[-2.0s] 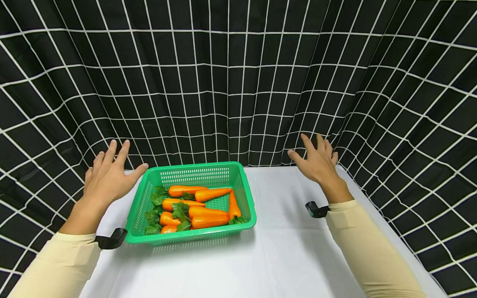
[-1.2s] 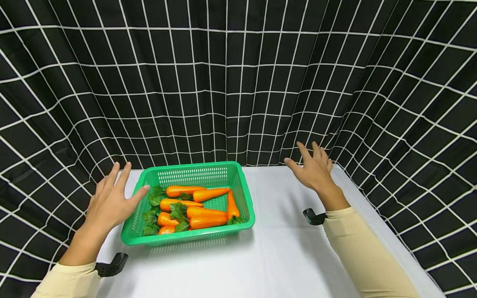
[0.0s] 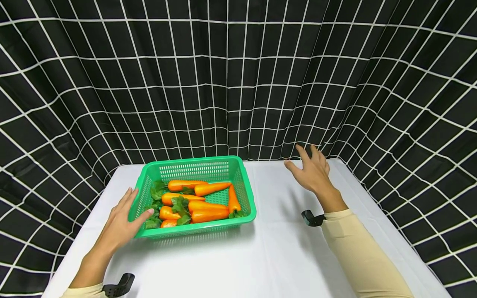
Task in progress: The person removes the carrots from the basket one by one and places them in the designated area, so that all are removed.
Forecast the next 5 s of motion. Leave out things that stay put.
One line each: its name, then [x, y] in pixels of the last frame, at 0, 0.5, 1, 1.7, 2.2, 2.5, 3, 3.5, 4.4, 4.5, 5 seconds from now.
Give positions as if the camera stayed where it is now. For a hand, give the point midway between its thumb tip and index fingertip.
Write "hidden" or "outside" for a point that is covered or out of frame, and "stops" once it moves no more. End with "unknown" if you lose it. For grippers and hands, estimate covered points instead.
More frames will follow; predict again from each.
left hand: [147, 200] [147, 206] [148, 210] [147, 210] unknown

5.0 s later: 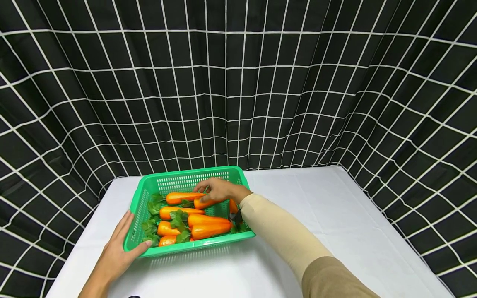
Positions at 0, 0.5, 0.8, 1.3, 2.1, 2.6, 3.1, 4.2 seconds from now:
orange carrot with green leaves: [209, 202] [207, 203] [207, 203] [209, 205] [208, 202] [207, 200] [209, 190] [229, 173]
right hand: [201, 197] [203, 203] [203, 203] [207, 205] [202, 201] [202, 196] [206, 181] [232, 158]

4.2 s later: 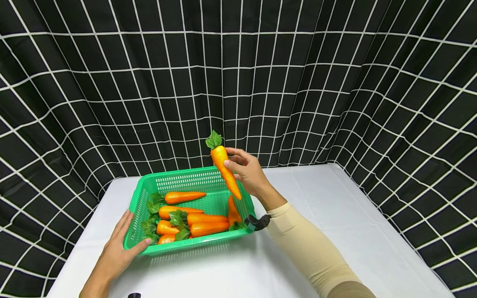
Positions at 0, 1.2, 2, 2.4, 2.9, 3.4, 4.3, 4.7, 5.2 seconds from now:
orange carrot with green leaves: [226, 171] [251, 160] [257, 165] [257, 169] [256, 174] [254, 179] [255, 184] stops
right hand: [229, 156] [256, 147] [261, 155] [261, 159] [260, 165] [259, 172] [259, 177] stops

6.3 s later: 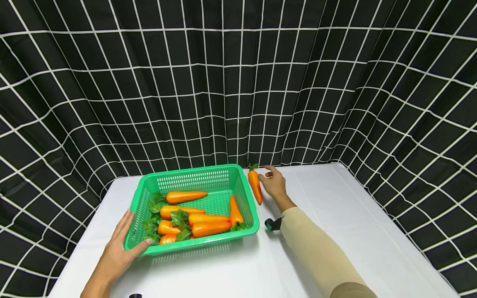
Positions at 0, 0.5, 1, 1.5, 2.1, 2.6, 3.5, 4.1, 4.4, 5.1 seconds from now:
orange carrot with green leaves: [236, 212] [236, 212] [236, 212] [236, 212] [236, 212] [236, 212] [236, 214] [236, 214] [237, 215] [226, 211]
right hand: [266, 171] [261, 158] [240, 164] [224, 192] [220, 212] [229, 218] [238, 216] [240, 220] [242, 220] [228, 216]

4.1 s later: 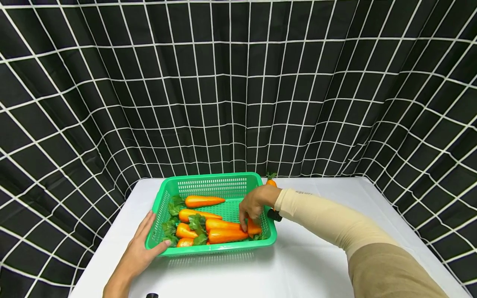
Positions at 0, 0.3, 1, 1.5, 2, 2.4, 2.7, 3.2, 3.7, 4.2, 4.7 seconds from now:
orange carrot with green leaves: [253, 223] [254, 223] [243, 218] [237, 213] [234, 207] [228, 202] [225, 196] [232, 188] [245, 179] [262, 170] [278, 164]
right hand: [257, 229] [259, 229] [245, 224] [233, 217] [225, 204] [225, 189] [225, 181] [234, 171] [249, 160] [267, 151] [285, 146]

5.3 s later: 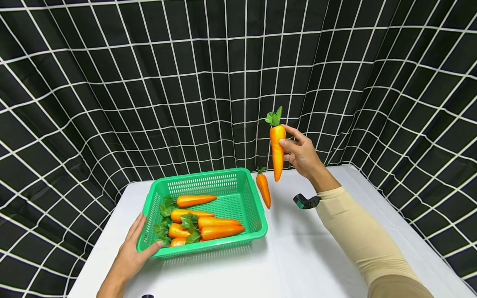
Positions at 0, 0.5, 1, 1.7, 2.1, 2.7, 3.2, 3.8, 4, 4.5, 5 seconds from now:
orange carrot with green leaves: [278, 151] [279, 153] [280, 159] [281, 169] [280, 178] [281, 185] stops
right hand: [286, 134] [288, 137] [287, 147] [286, 157] [284, 167] [285, 174] [286, 177] [286, 178] [286, 179] [286, 177] [292, 172]

